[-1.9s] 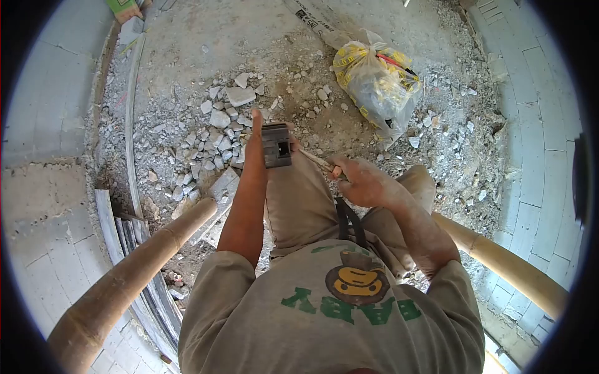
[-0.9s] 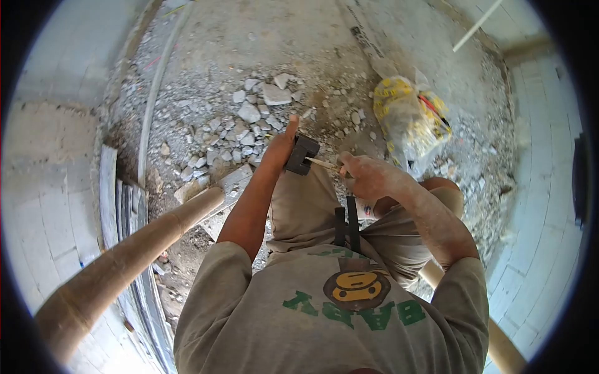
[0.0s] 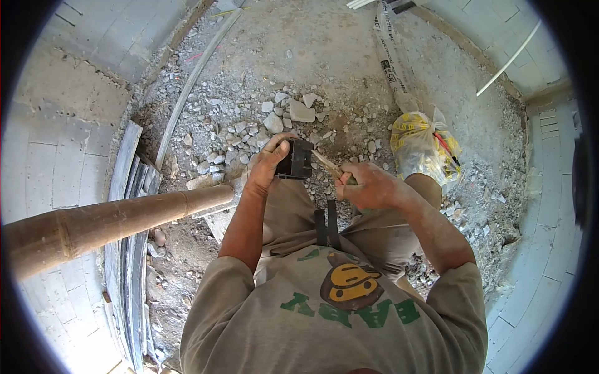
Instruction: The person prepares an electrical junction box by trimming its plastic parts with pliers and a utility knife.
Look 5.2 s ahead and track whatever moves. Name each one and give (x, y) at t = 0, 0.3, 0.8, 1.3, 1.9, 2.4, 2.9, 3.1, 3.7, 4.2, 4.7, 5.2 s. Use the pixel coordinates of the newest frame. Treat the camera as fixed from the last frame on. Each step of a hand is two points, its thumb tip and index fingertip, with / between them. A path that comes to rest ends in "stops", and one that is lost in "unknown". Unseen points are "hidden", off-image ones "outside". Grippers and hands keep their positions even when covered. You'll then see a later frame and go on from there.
black plastic junction box: (295, 159) (287, 160) (283, 171) (284, 178) (279, 174) (311, 154) (357, 157) (375, 159) (379, 97) (378, 81) (393, 75) (410, 91)
long-nose pliers with green and red handles: (338, 172) (325, 187) (321, 193) (313, 210) (320, 212) (362, 189) (390, 186) (401, 185) (406, 132) (391, 141) (424, 126) (426, 136)
left hand: (285, 141)/(294, 137) (281, 147)/(287, 137) (286, 167)/(289, 150) (290, 205)/(287, 151) (289, 171)/(276, 151) (321, 162)/(296, 124) (377, 179)/(351, 133) (394, 175)/(367, 137) (393, 116)/(375, 77) (395, 76)/(355, 65) (410, 74)/(370, 54) (425, 112)/(404, 73)
right hand: (342, 190)/(345, 183) (340, 221)/(336, 207) (337, 210)/(327, 207) (319, 230)/(310, 221) (322, 232)/(320, 228) (369, 205)/(361, 200) (410, 203)/(394, 198) (417, 203)/(404, 197) (424, 144)/(410, 144) (407, 158)/(387, 148) (436, 142)/(421, 136) (434, 152)/(429, 147)

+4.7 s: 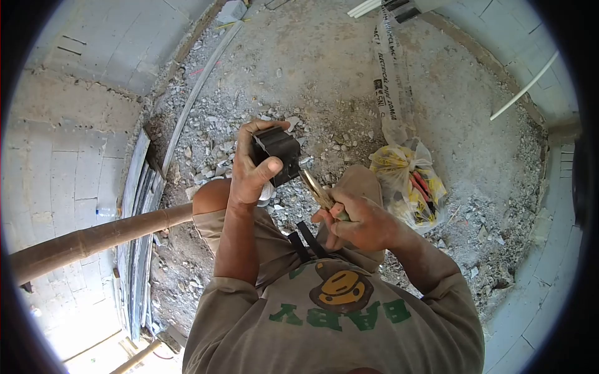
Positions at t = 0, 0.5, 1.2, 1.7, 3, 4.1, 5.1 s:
black plastic junction box: (277, 155) (311, 164) (319, 167) (321, 173) (316, 165) (327, 172) (321, 188)
long-nose pliers with green and red handles: (326, 201) (338, 206) (343, 204) (342, 212) (337, 202) (344, 204) (355, 209)
left hand: (280, 162)/(270, 123) (326, 187)/(311, 139) (334, 181)/(319, 145) (335, 193)/(325, 149) (334, 179)/(318, 144) (341, 178)/(328, 146) (332, 163)/(330, 171)
right hand: (332, 222)/(322, 211) (339, 227)/(341, 218) (338, 229)/(339, 223) (347, 232)/(343, 224) (337, 214)/(338, 205) (340, 224)/(341, 217) (361, 223)/(360, 213)

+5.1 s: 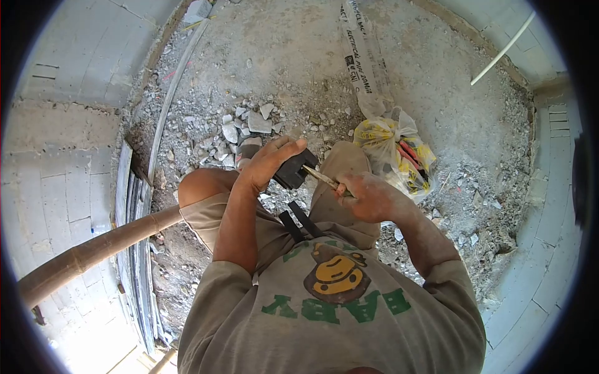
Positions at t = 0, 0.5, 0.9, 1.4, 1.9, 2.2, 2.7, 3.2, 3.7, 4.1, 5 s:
black plastic junction box: (295, 167) (297, 171) (297, 169) (296, 172) (297, 180) (300, 170) (301, 166) (302, 164) (302, 163) (301, 164) (298, 167)
long-nose pliers with green and red handles: (333, 184) (336, 190) (332, 190) (325, 197) (321, 210) (328, 196) (331, 197) (330, 196) (333, 195) (340, 182) (346, 175)
left hand: (301, 139)/(302, 150) (304, 141)/(306, 154) (302, 139)/(306, 159) (305, 143)/(303, 160) (311, 157)/(306, 170) (301, 140)/(307, 149) (308, 161)/(315, 143) (309, 159)/(315, 142) (309, 157)/(313, 140) (315, 148)/(308, 140) (304, 147)/(312, 150)
right hand: (342, 198)/(340, 188) (344, 202)/(342, 193) (340, 210)/(338, 206) (329, 217)/(328, 213) (325, 241)/(317, 223) (335, 229)/(327, 218) (340, 224)/(327, 211) (339, 224)/(326, 211) (340, 223)/(329, 212) (346, 212)/(345, 200) (367, 186)/(356, 172)

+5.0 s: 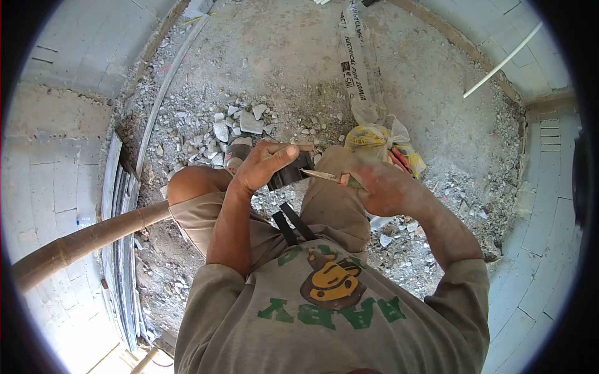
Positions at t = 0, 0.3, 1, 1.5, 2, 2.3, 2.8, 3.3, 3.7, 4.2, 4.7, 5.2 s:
black plastic junction box: (291, 168) (290, 170) (288, 177) (284, 176) (285, 180) (284, 188) (286, 162) (279, 146) (262, 137) (263, 142) (260, 142) (249, 129)
long-nose pliers with green and red handles: (339, 179) (338, 178) (334, 183) (339, 187) (334, 184) (334, 198) (334, 187) (334, 187) (304, 190) (290, 186) (281, 188) (271, 183)
left hand: (299, 148)/(306, 152) (302, 153)/(307, 154) (304, 162)/(303, 159) (286, 139)/(300, 163) (300, 157)/(295, 167) (305, 167)/(297, 178) (239, 151)/(296, 131) (264, 115)/(276, 121) (229, 114)/(266, 113) (219, 121)/(258, 117) (214, 120)/(250, 113) (206, 111)/(239, 105)
right hand: (359, 191)/(348, 176) (364, 188)/(354, 177) (338, 198)/(338, 188) (355, 197)/(355, 186) (340, 195)/(344, 187) (338, 213)/(342, 201) (331, 211)/(334, 196) (335, 202)/(342, 192) (305, 217)/(303, 214) (288, 199)/(288, 210) (277, 202)/(271, 216) (266, 193)/(264, 212)

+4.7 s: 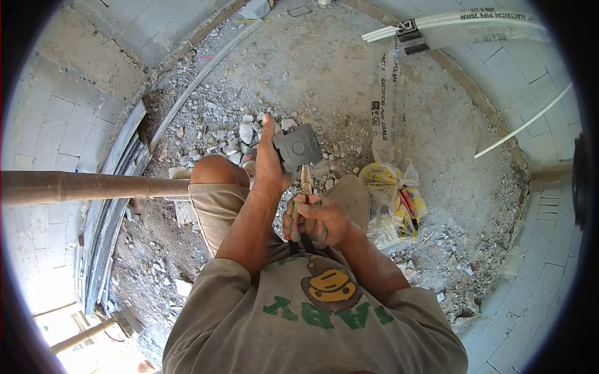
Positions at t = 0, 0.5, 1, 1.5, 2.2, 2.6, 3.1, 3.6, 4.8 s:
black plastic junction box: (298, 148) (290, 133) (291, 150) (290, 154) (294, 146) (294, 145) (295, 143) (290, 137) (305, 149)
long-nose pliers with green and red handles: (307, 192) (301, 184) (313, 194) (310, 199) (318, 193) (318, 190) (316, 187) (309, 182) (332, 191)
left hand: (264, 115)/(295, 120) (258, 104)/(288, 110) (257, 111)/(286, 123) (250, 114)/(281, 123) (259, 106)/(284, 121) (260, 106)/(288, 120) (250, 110)/(286, 115) (251, 108)/(287, 109) (277, 109)/(295, 125)
right hand: (301, 203)/(290, 215) (296, 191)/(286, 209) (314, 204)/(320, 226) (304, 210)/(311, 227) (311, 203)/(318, 225) (315, 199)/(318, 217) (314, 190)/(319, 213) (309, 188)/(298, 201) (325, 195)/(328, 204)

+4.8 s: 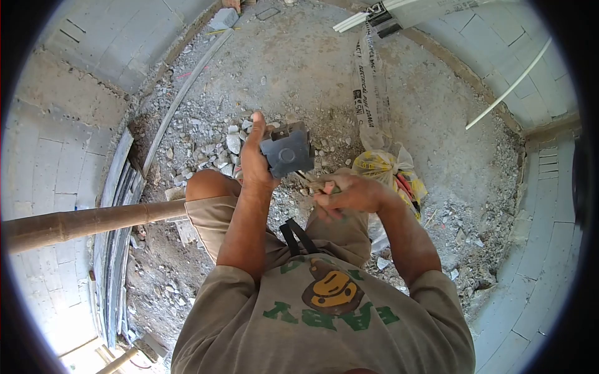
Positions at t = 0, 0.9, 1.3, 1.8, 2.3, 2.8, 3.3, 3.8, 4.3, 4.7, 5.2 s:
black plastic junction box: (287, 151) (274, 141) (283, 141) (287, 136) (282, 137) (285, 140) (277, 138) (280, 134) (312, 151) (311, 192) (309, 182)
long-nose pliers with green and red handles: (321, 189) (303, 182) (305, 184) (310, 176) (306, 181) (305, 183) (296, 182) (330, 180) (342, 148) (343, 202) (328, 214)
left hand: (253, 116)/(274, 129) (231, 124)/(269, 115) (245, 121)/(277, 115) (248, 120)/(281, 114) (247, 122)/(280, 114) (245, 123)/(275, 119) (238, 125)/(269, 118) (247, 118)/(273, 120) (290, 130)/(308, 137) (307, 161)/(306, 155) (308, 155)/(306, 151)
right hand: (314, 194)/(319, 203) (300, 192)/(296, 198) (301, 193)/(294, 199) (306, 187)/(304, 195) (303, 192)/(299, 197) (302, 195)/(299, 196) (293, 195)/(289, 196) (324, 200)/(321, 195) (323, 161)/(328, 155) (331, 214)/(331, 205) (326, 234)/(326, 233)

